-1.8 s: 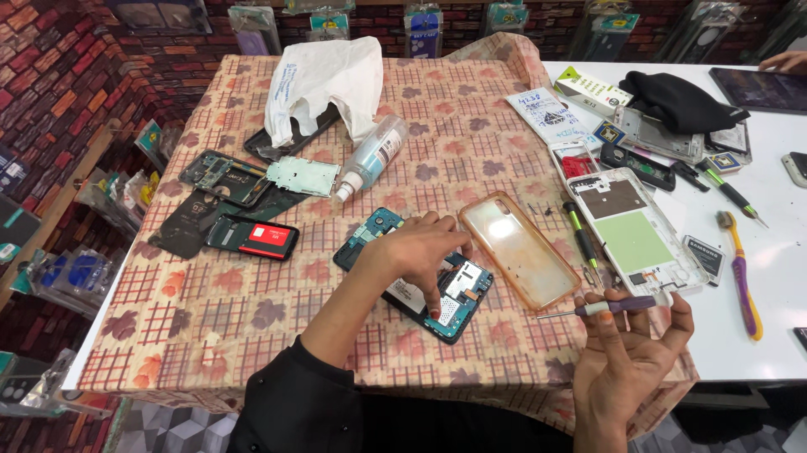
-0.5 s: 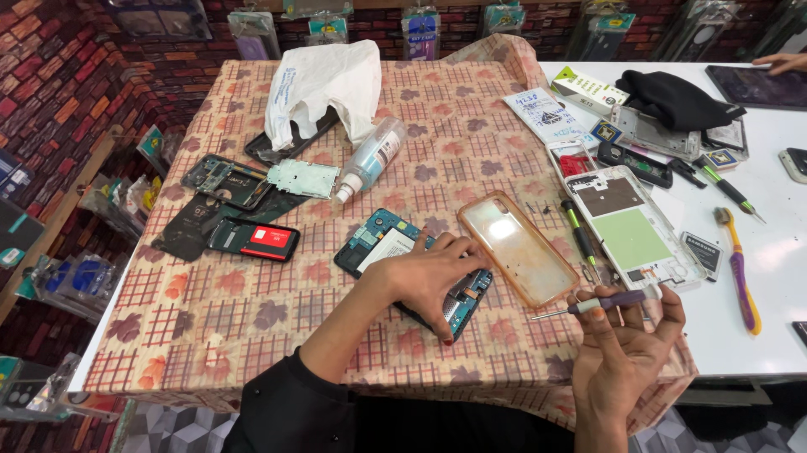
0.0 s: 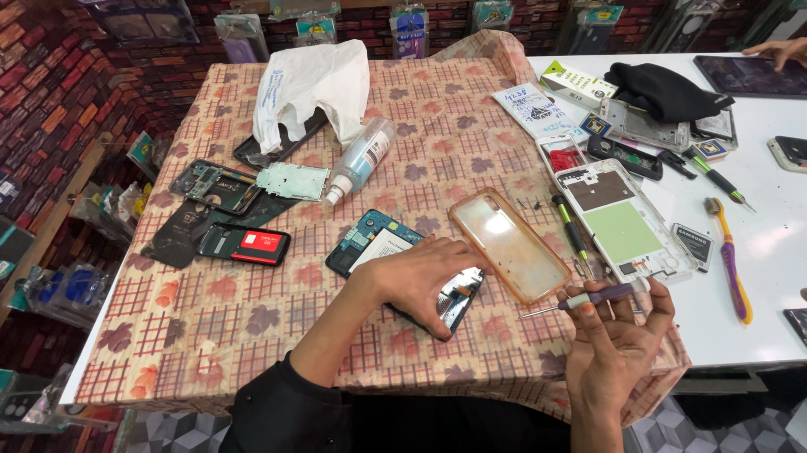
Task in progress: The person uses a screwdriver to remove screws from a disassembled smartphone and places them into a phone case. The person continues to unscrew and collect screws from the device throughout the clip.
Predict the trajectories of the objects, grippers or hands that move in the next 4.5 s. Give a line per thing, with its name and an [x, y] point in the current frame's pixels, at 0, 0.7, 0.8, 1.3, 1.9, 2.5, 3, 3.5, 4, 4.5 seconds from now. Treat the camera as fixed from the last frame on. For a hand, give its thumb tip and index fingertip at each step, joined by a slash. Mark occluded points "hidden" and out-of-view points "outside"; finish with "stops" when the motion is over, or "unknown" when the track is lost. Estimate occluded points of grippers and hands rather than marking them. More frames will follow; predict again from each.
purple-handled screwdriver: [593, 297] [592, 297] [592, 297] [591, 296] [588, 298] [580, 298] [574, 298] [565, 298] hidden hidden
left hand: [443, 338]/[490, 269] [455, 326]/[481, 273] [464, 322]/[487, 272] [470, 315]/[478, 271] [468, 322]/[477, 264] [470, 326]/[481, 266] [437, 314]/[463, 249] [451, 304]/[464, 236] [468, 300]/[468, 245] [477, 299]/[487, 252]
right hand: [586, 307]/[650, 280] [584, 305]/[645, 278] [584, 305]/[645, 278] [582, 305]/[645, 277] [580, 308]/[640, 278] [572, 305]/[627, 275] [567, 307]/[619, 275] [556, 307]/[610, 277] [489, 387]/[519, 371] [467, 423]/[468, 397]

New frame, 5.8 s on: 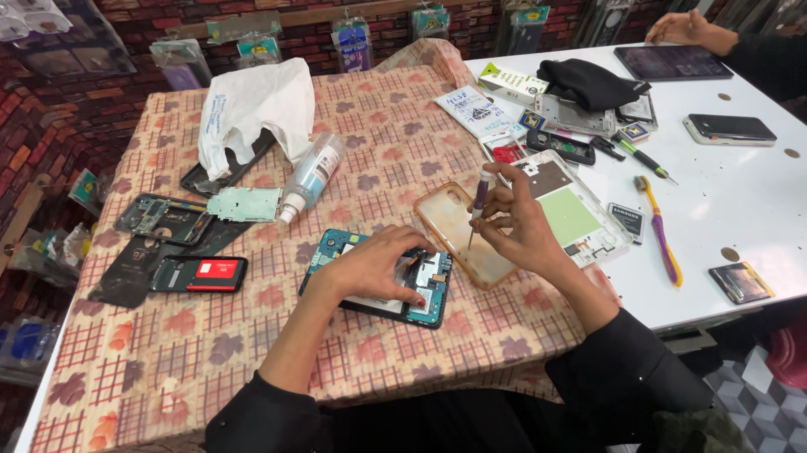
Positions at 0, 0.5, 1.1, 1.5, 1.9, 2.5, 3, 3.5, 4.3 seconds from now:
purple-handled screwdriver: [478, 208] [482, 203] [468, 214] [466, 218] [463, 225] [465, 224] [466, 220] [466, 224] [459, 233]
right hand: [480, 224]/[492, 165] [478, 223]/[498, 163] [464, 237]/[484, 178] [463, 240]/[481, 182] [463, 247]/[477, 187] [463, 244]/[481, 184] [465, 238]/[485, 182] [464, 243]/[480, 188] [458, 250]/[468, 207]

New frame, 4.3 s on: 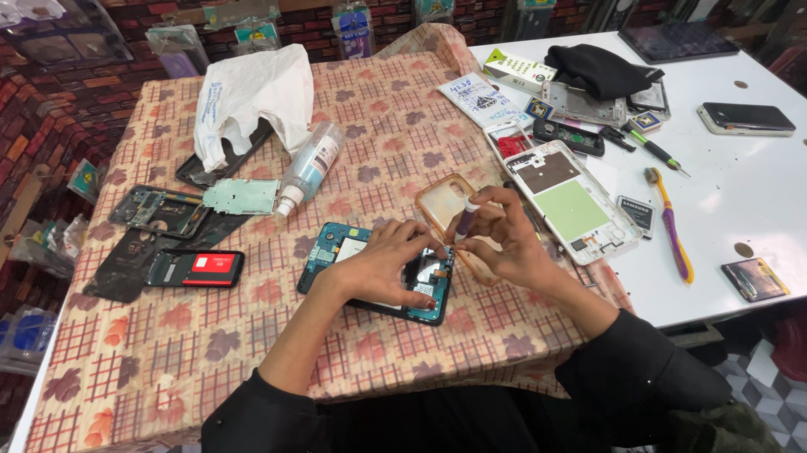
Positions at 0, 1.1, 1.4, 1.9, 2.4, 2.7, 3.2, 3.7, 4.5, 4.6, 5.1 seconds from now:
left hand: [424, 312]/[438, 253] [425, 313]/[441, 253] [422, 312]/[439, 257] [421, 309]/[437, 261] [429, 303]/[437, 254] stops
right hand: [460, 247]/[472, 202] [465, 250]/[468, 207] [462, 252]/[472, 210] [459, 250]/[475, 207] [461, 238]/[485, 185] [463, 233]/[487, 181] [459, 236]/[483, 187] [459, 234]/[485, 195] [462, 243]/[470, 202] stops

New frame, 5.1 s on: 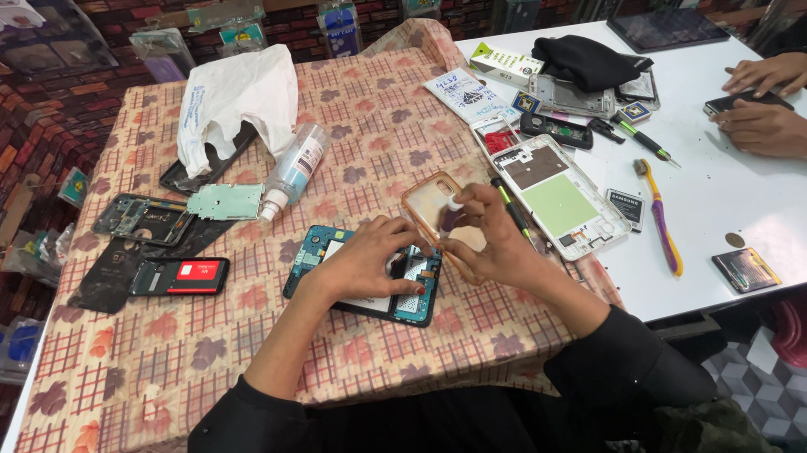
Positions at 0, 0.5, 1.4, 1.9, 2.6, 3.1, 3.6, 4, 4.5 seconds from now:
purple-handled screwdriver: [446, 225] [471, 190] [460, 195] [446, 228] [441, 238] stops
left hand: [421, 297]/[426, 252] [408, 316]/[431, 251] stops
right hand: [443, 242]/[459, 199] [467, 204]/[494, 158] [455, 207]/[484, 166] [447, 249]/[461, 188] [442, 262]/[454, 201] [442, 263]/[453, 200] [443, 269]/[452, 209] stops

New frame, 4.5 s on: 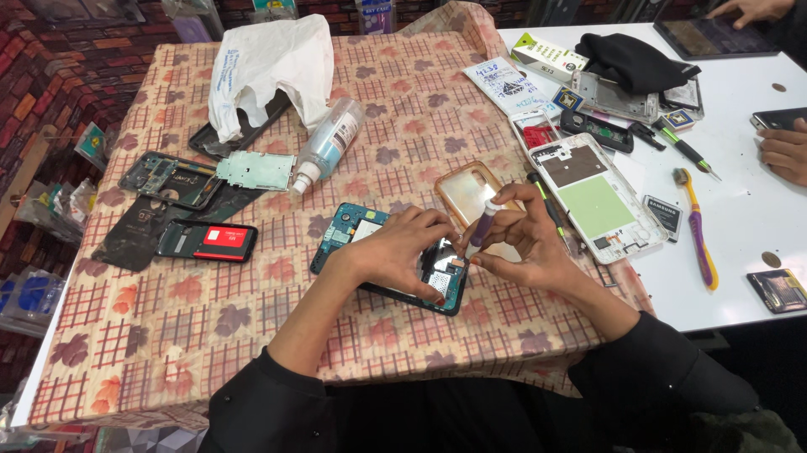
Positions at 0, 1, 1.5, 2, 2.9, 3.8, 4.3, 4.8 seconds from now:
purple-handled screwdriver: [479, 235] [472, 254] [474, 246] [466, 255] [470, 246] [519, 159] [498, 196] [503, 192]
opened teal smartphone with white battery: [390, 259] [391, 257] [389, 259] [387, 258] [389, 262] [355, 264] [358, 267] [371, 264]
left hand: [436, 307]/[454, 242] [428, 319]/[459, 240] [431, 318]/[455, 246] [433, 313]/[452, 236] [437, 316]/[452, 232] [395, 212]/[322, 183] [401, 229]/[334, 182] [381, 215]/[327, 162]
right hand: [479, 260]/[497, 200] [475, 272]/[488, 227] [471, 275]/[487, 223] [472, 272]/[480, 223] [462, 273]/[479, 216] [511, 175]/[548, 123] [497, 213]/[509, 156] [502, 210]/[520, 153]

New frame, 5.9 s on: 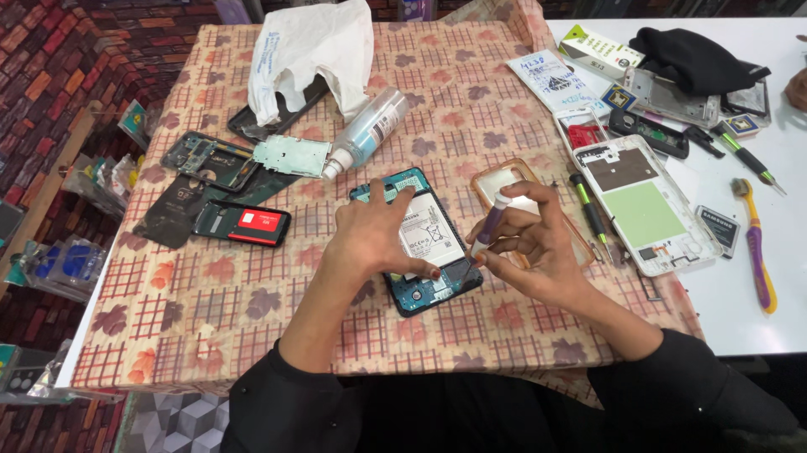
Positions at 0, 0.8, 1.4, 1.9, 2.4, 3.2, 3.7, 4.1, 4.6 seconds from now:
left hand: [429, 283]/[404, 187] [440, 296]/[449, 204] [441, 297]/[454, 215] [441, 295]/[453, 216] [441, 298]/[459, 224] outside [501, 411]/[500, 389] [477, 337]/[458, 292] [469, 332]/[455, 294]
right hand: [485, 256]/[505, 194] [488, 251]/[509, 190] [486, 254]/[505, 193] [485, 254]/[503, 194] [483, 254]/[500, 193] [481, 244]/[498, 184] [481, 240]/[497, 180] [479, 240]/[496, 181] [484, 243]/[507, 181]

